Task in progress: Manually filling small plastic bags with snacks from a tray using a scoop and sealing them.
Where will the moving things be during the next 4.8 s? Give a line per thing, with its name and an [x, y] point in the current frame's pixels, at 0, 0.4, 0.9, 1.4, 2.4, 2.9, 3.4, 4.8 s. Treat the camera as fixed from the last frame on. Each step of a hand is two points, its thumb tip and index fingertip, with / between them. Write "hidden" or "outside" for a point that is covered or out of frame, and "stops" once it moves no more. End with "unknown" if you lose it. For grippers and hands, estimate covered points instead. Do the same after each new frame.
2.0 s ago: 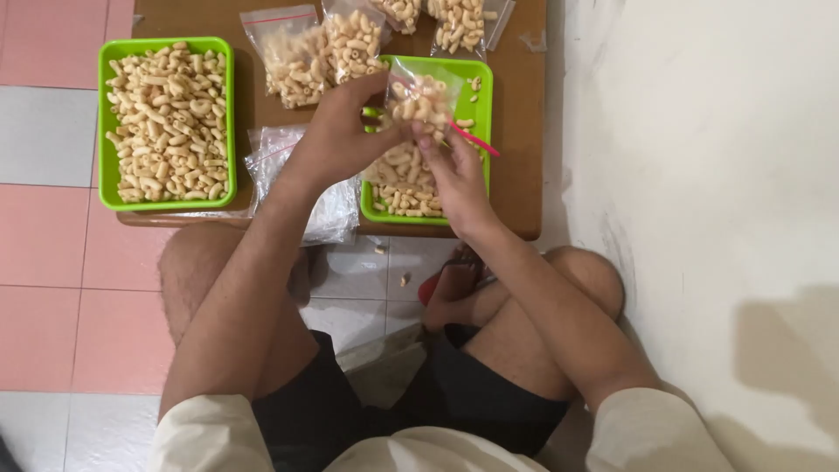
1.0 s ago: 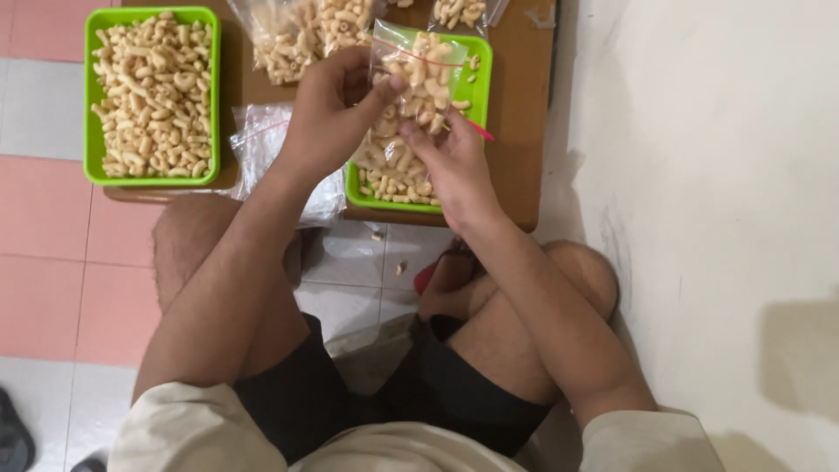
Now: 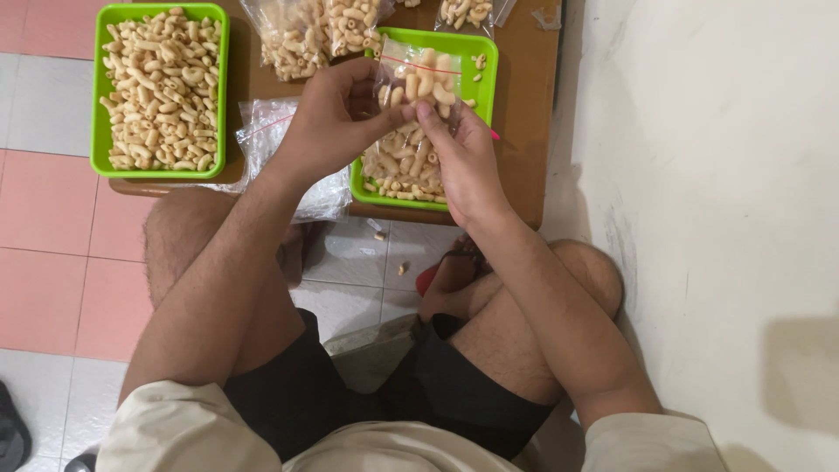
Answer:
left hand: [420, 109]/[404, 96] [416, 113]/[400, 99] [418, 105]/[398, 102] [414, 111]/[388, 110] [401, 97]/[387, 72] [398, 93]/[387, 59] [396, 94]/[386, 61] [381, 62]/[373, 65]
right hand: [421, 106]/[414, 91] [435, 101]/[423, 93] [420, 107]/[407, 100] [423, 107]/[415, 95] [418, 107]/[415, 103] [427, 106]/[416, 101] [425, 105]/[416, 95] [426, 111]/[416, 111]

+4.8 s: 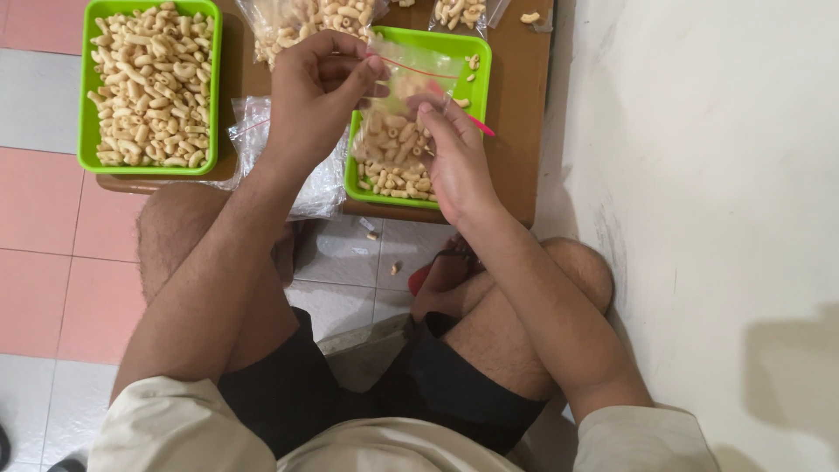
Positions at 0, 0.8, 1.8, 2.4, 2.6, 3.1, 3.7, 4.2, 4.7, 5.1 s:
clear zip bag filled with snacks: [404, 102] [406, 119] [402, 111] [374, 80] [375, 84] [369, 107] [187, 7] [210, 20] [224, 29] [232, 30]
left hand: [380, 59]/[372, 62] [411, 92]/[407, 92] [404, 87]/[405, 81] [353, 27]/[351, 40] [347, 36]/[345, 40] [320, 70]/[322, 77] [207, 31]/[205, 30] [189, 31]/[202, 45] outside outside
right hand: [423, 110]/[413, 109] [419, 92]/[419, 88] [423, 94]/[423, 95] [425, 91]/[431, 86] [427, 89]/[435, 93] [357, 124]/[350, 90] [387, 136]/[388, 136] [305, 205]/[319, 218] [300, 142]/[302, 133] [298, 140]/[308, 139]

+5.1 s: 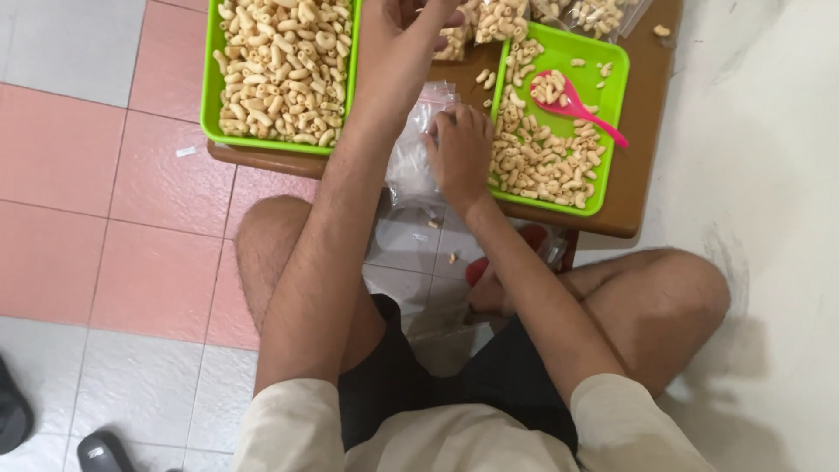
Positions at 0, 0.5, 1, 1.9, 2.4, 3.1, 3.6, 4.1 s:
clear zip bag filled with snacks: [447, 31] [458, 30] [461, 25] [492, 15] stops
clear zip bag with red seal line: [419, 142] [417, 138] [439, 118] [602, 69] [594, 71] [596, 111] [586, 128] [538, 106]
left hand: outside outside outside [602, 64]/[588, 49] [599, 92]/[610, 43] [614, 161]/[625, 43] [598, 173]/[606, 130] [554, 143]/[533, 100]
right hand: [421, 135]/[434, 136] [425, 132]/[433, 132] [463, 107]/[457, 112] [625, 65]/[633, 42] [601, 98]/[606, 99] [597, 149]/[603, 149] [600, 176]/[604, 180] [635, 132]/[639, 108]

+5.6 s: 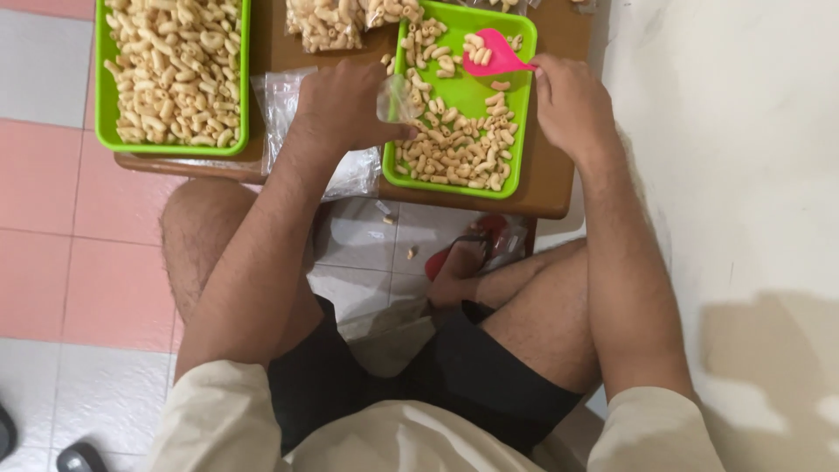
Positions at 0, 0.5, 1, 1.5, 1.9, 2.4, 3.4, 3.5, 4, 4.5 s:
clear zip bag with red seal line: [396, 101] [414, 67] [423, 47] [416, 42] [414, 50] [421, 44] [402, 22] [405, 31] [411, 35] [364, 6]
pink plastic scoop: [498, 56] outside outside [501, 50] [479, 79] [489, 1] [493, 59] [515, 22] outside [484, 41]
left hand: [417, 134]/[375, 92] [446, 89]/[395, 32] [465, 66]/[411, 16] [457, 58]/[406, 2] [447, 68]/[398, 21] [465, 67]/[415, 25] [441, 42]/outside [434, 60]/[397, 3] [447, 63]/[404, 7] [411, 14]/outside
right hand: [537, 71]/[529, 74] [573, 42]/[558, 15] [542, 70]/[542, 28] [537, 77]/[523, 59] [537, 84]/[515, 87] [549, 75]/[544, 31] [551, 73]/[529, 68] [574, 55]/[556, 37] [568, 52]/[567, 5] [515, 72]/[507, 42]

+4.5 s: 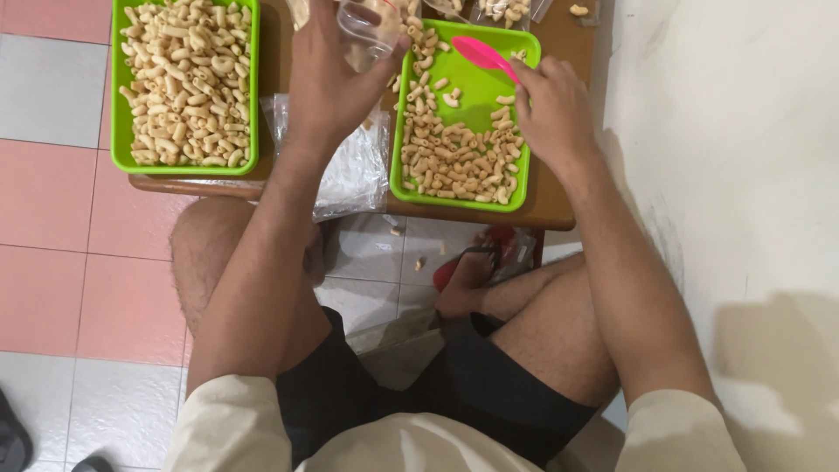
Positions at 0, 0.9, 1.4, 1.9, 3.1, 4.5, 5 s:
clear zip bag with red seal line: [368, 31] [364, 44] [368, 52] [404, 70] [427, 82] [429, 87] [431, 95]
pink plastic scoop: [486, 58] [465, 84] [449, 126] [510, 69] [521, 54] [519, 82] [504, 111]
left hand: [414, 38]/outside [402, 50]/[360, 19] [405, 56]/[363, 23] [437, 91]/[396, 39] [453, 107]/[424, 61] [455, 115]/[427, 68] [453, 123]/[428, 75]
right hand: [519, 87]/[510, 58] [507, 104]/[491, 86] [489, 137]/[473, 124] [550, 93]/[536, 72] [560, 78]/[552, 52] [568, 96]/[549, 80] [564, 103]/[541, 104]

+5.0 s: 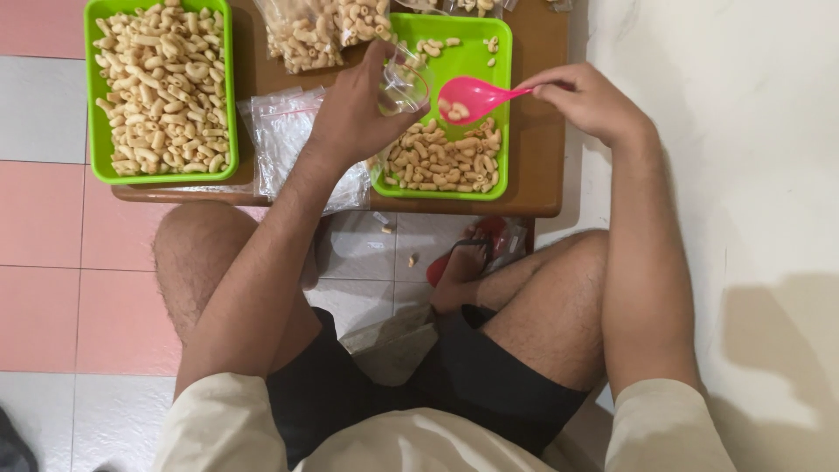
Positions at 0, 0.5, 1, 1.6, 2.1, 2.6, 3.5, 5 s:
clear zip bag with red seal line: [402, 85] [406, 79] [368, 52] [385, 67] [401, 87] [410, 86] [404, 77] [403, 79]
pink plastic scoop: [478, 98] [473, 16] [479, 169] [499, 50] [483, 54] [462, 37] [466, 31] [475, 69]
left hand: [427, 113]/[398, 66] [438, 105]/[398, 56] [402, 63]/[357, 21] [418, 86]/[377, 49] [428, 109]/[396, 64] [439, 107]/[404, 63] [432, 95]/[400, 52] [430, 99]/[398, 55]
right hand: [536, 87]/[515, 90] [545, 50]/[532, 19] [516, 164]/[507, 156] [534, 73]/[527, 55] [545, 65]/[526, 65] [536, 64]/[517, 48] [543, 64]/[526, 39] [535, 74]/[517, 72]

